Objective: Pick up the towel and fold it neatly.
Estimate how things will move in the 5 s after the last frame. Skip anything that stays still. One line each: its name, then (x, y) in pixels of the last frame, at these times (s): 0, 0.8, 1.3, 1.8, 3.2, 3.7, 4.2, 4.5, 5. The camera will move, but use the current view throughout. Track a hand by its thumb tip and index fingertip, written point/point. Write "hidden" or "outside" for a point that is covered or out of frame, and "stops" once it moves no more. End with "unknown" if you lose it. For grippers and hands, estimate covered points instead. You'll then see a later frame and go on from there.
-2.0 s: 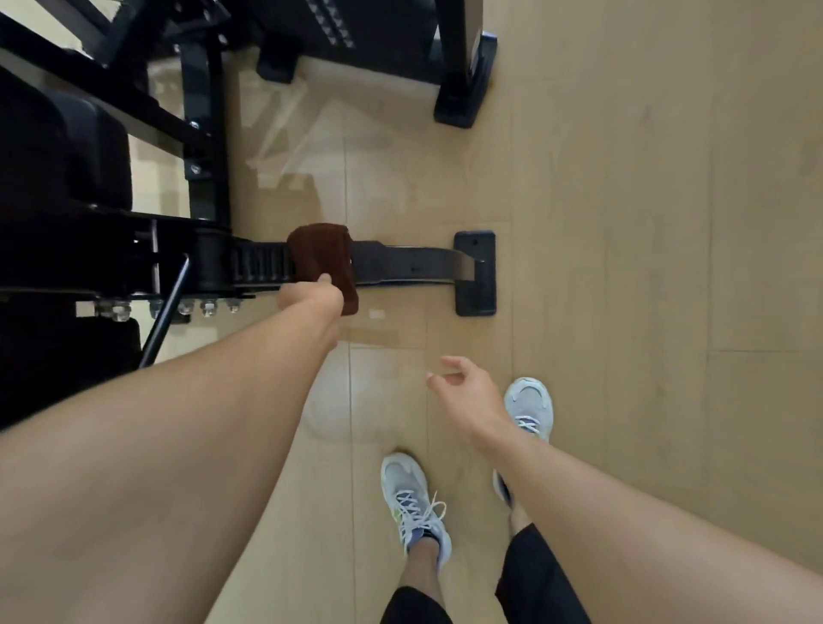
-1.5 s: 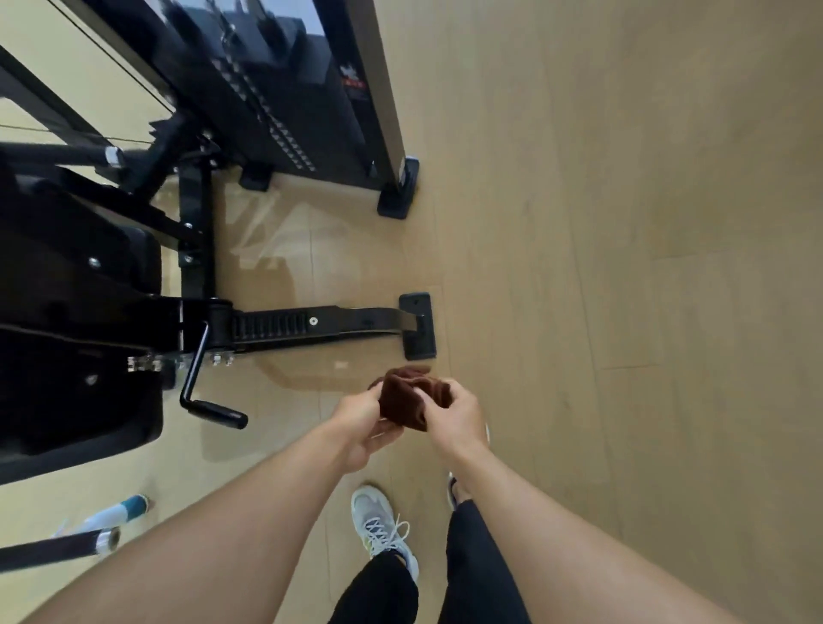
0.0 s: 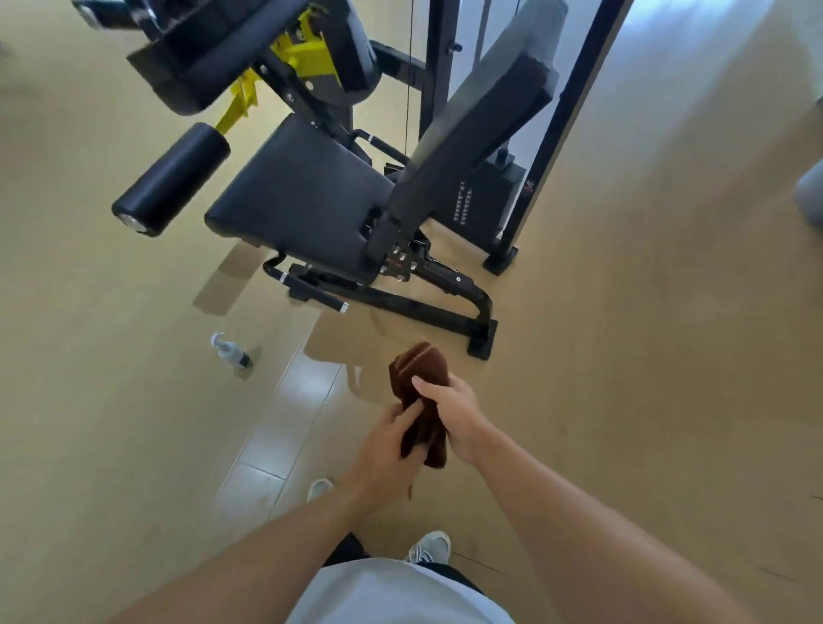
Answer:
brown towel: (422, 399) (152, 358) (162, 287) (164, 228) (137, 216) (113, 211) (114, 228) (106, 217) (141, 207)
left hand: (425, 440)/(430, 399) (158, 342)/(156, 349) (154, 274)/(159, 282) (173, 215)/(189, 219) (150, 189)/(170, 203) (140, 191)/(149, 198) (135, 184)/(150, 185) (134, 189)/(150, 198) (144, 263)/(146, 263)
right hand: (414, 379)/(414, 372) (172, 358)/(190, 341) (193, 256)/(179, 258) (191, 202)/(211, 208) (155, 182)/(147, 175) (146, 191)/(142, 185) (149, 190)/(157, 176) (143, 186)/(135, 180) (168, 148)/(165, 145)

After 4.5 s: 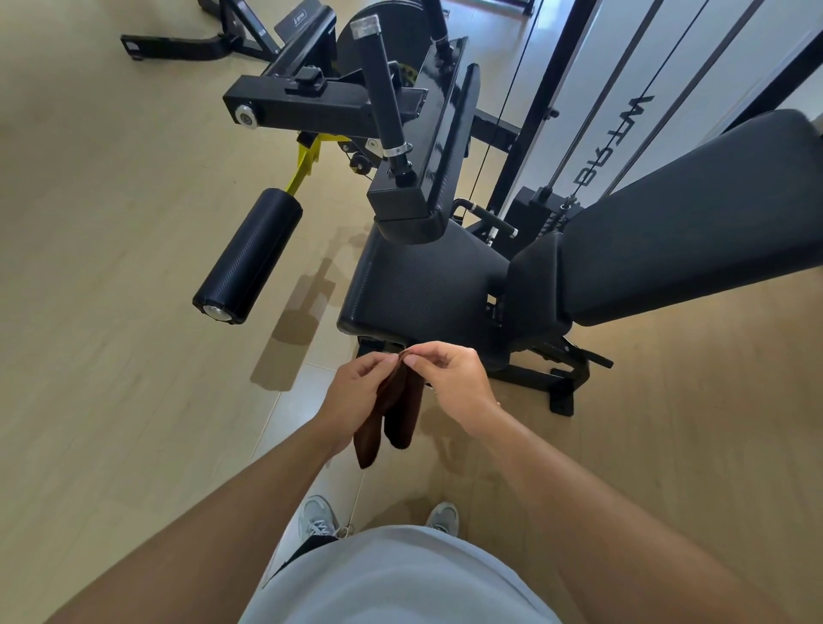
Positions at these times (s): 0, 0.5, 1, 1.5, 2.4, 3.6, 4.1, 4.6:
brown towel: (391, 409) (404, 378) (413, 381) (392, 386) (394, 400) (420, 421) (410, 395) (385, 382)
left hand: (392, 357)/(406, 363) (365, 423)/(362, 420) (343, 369)/(350, 380) (390, 359)/(395, 362) (378, 376)/(378, 370) (427, 390)/(411, 401) (423, 367)/(431, 376) (367, 328)/(376, 339)
right hand: (410, 355)/(403, 351) (446, 312)/(442, 308) (486, 323)/(485, 326) (406, 359)/(406, 359) (406, 369)/(407, 366) (428, 386)/(431, 363) (407, 444)/(408, 410) (434, 441)/(438, 427)

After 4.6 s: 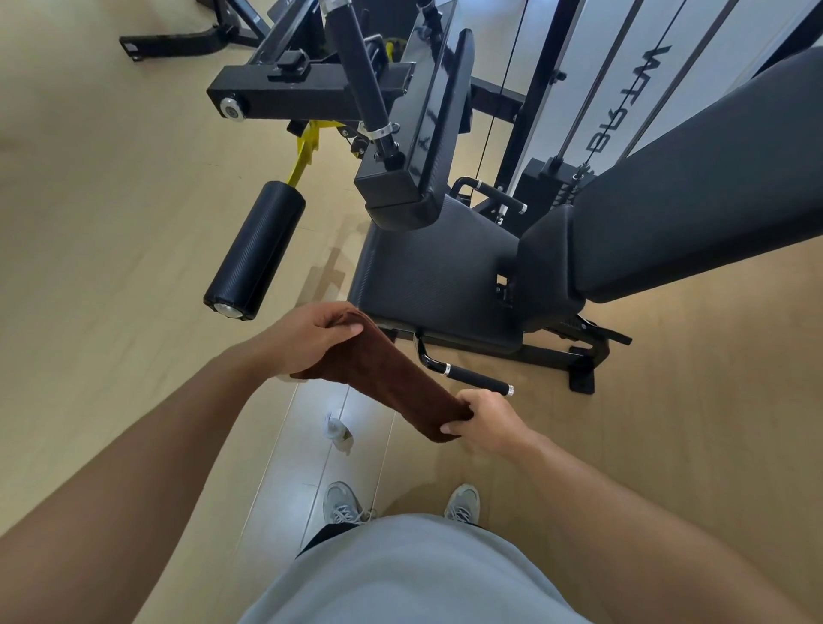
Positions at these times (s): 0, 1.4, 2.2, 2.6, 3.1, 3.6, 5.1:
brown towel: (386, 373) (372, 372) (398, 388) (421, 398) (429, 399) (445, 400) (441, 403)
left hand: (361, 321)/(371, 331) (335, 356)/(342, 312) (320, 386)/(324, 377) (393, 385)/(389, 404) (399, 418)/(421, 383) (415, 415)/(445, 376) (408, 405)/(417, 408)
right hand: (441, 430)/(445, 416) (436, 397)/(432, 396) (426, 363)/(416, 357) (405, 366)/(388, 363) (442, 370)/(425, 365) (457, 355)/(454, 348) (465, 391)/(467, 378)

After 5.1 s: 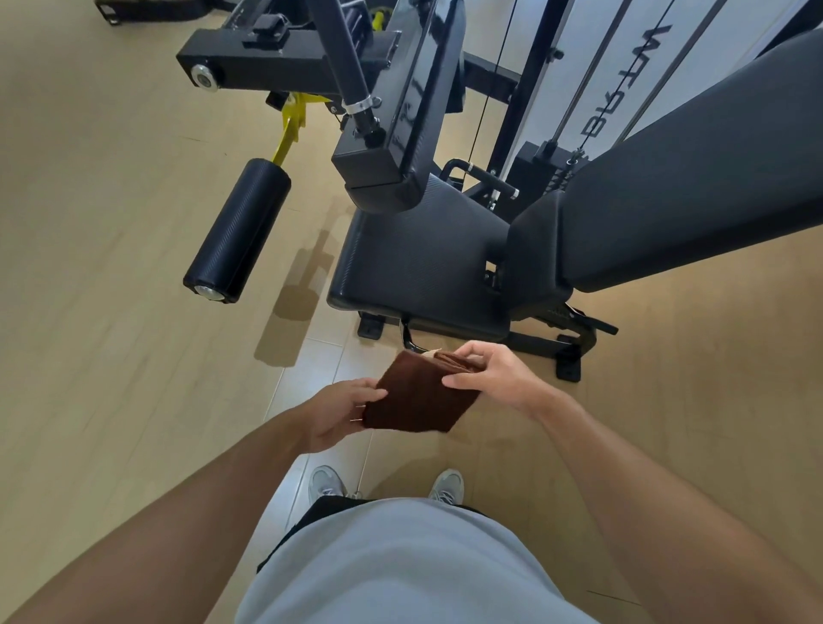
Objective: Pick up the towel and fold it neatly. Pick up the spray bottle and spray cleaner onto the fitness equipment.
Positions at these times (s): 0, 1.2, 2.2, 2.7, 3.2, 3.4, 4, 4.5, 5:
brown towel: (420, 392) (423, 373) (419, 411) (371, 443) (272, 465) (258, 455) (258, 449) (237, 403) (390, 339)
white spray bottle: (322, 413) (322, 413) (322, 413) (322, 413) (322, 413) (322, 413) (314, 413) (252, 441) (362, 381)
left hand: (386, 394)/(396, 397) (417, 380)/(432, 351) (395, 394)/(412, 377) (356, 409)/(363, 418) (265, 450)/(265, 453) (252, 453)/(252, 459) (250, 468)/(269, 454) (248, 436)/(252, 438) (374, 351)/(375, 354)
right hand: (445, 381)/(447, 367) (444, 347)/(439, 345) (431, 350)/(424, 372) (365, 421)/(375, 412) (312, 440)/(320, 431) (300, 434)/(315, 428) (311, 415)/(315, 419) (228, 432)/(224, 440) (387, 314)/(386, 342)

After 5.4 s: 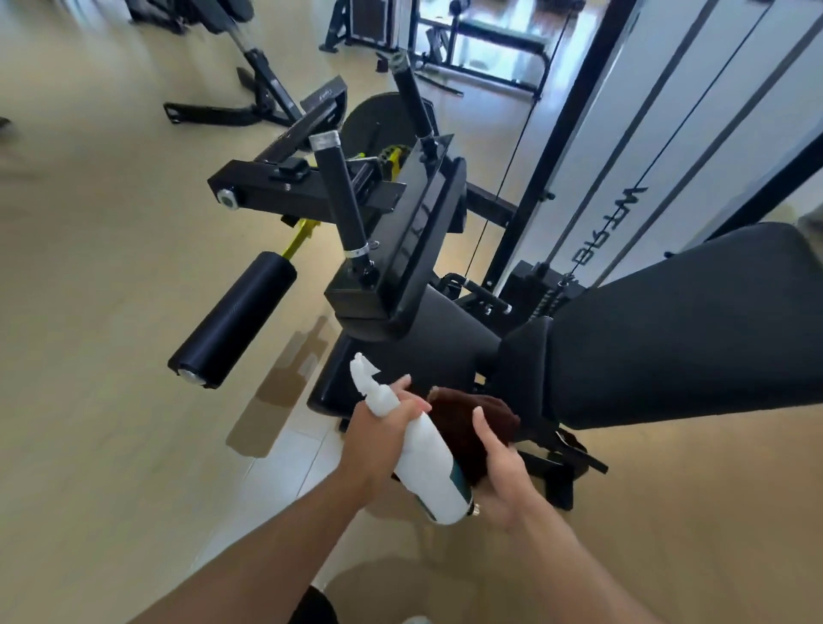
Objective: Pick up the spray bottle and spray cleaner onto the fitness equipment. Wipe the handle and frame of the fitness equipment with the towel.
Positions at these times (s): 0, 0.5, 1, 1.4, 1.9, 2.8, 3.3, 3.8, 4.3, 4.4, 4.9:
brown towel: (471, 431) (519, 373) (516, 336) (544, 330) (530, 310) (497, 321) (467, 337) (429, 268) (435, 257) (422, 285) (438, 230)
white spray bottle: (419, 453) (483, 365) (498, 339) (516, 308) (497, 284) (486, 356) (472, 402) (383, 381) (369, 353) (377, 351) (413, 311)
left hand: (420, 404)/(434, 400) (495, 316)/(458, 291) (494, 294)/(479, 279) (517, 259)/(507, 254) (512, 234)/(497, 223) (472, 309)/(451, 306) (446, 361)/(410, 355) (367, 340)/(362, 337) (389, 302)/(397, 288) (404, 293)/(405, 281) (447, 244)/(445, 254)
right hand: (469, 412)/(463, 424) (503, 365)/(475, 377) (497, 336)/(482, 359) (524, 323)/(513, 341) (526, 303)/(519, 308) (498, 308)/(492, 315) (469, 307)/(463, 313) (405, 274)/(429, 247) (415, 260)/(436, 247) (400, 286)/(431, 272) (423, 224)/(445, 230)

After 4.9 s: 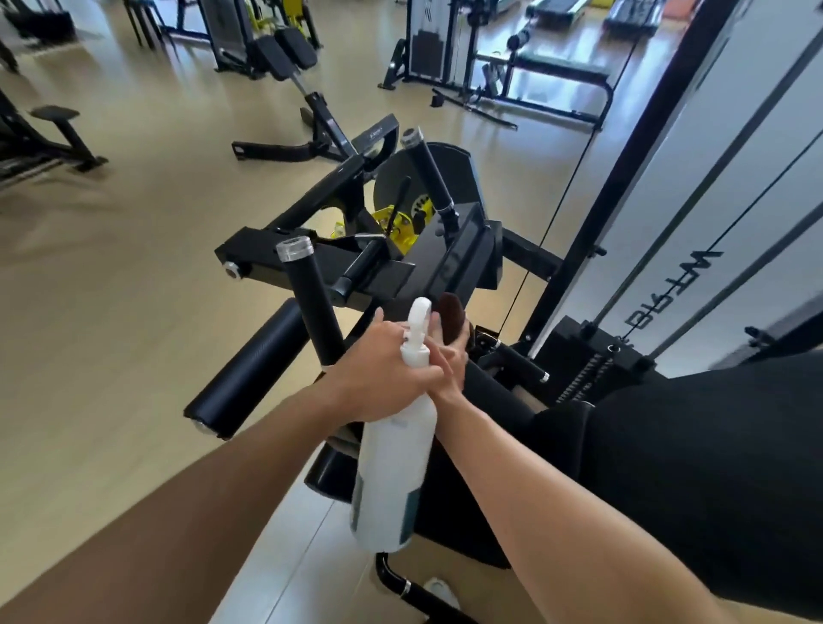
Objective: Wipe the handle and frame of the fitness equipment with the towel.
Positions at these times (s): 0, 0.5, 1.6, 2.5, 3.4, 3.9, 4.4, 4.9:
brown towel: (449, 318) (481, 252) (489, 225) (487, 235) (453, 333) (386, 462) (434, 346) (414, 409)
white spray bottle: (395, 444) (439, 375) (445, 370) (449, 365) (421, 501) outside (345, 618) outside
left hand: (438, 370)/(440, 374) (446, 314)/(451, 338) (452, 312)/(454, 333) (461, 307)/(471, 326) (441, 444)/(439, 468) (325, 525)/(328, 541) (332, 522)/(335, 518) (356, 552)/(352, 531)
right hand: (430, 314)/(460, 315) (478, 238)/(498, 247) (486, 216)/(493, 225) (484, 224)/(498, 227) (440, 331)/(458, 318) (354, 465)/(396, 422) (426, 340)/(453, 335) (407, 387)/(427, 369)

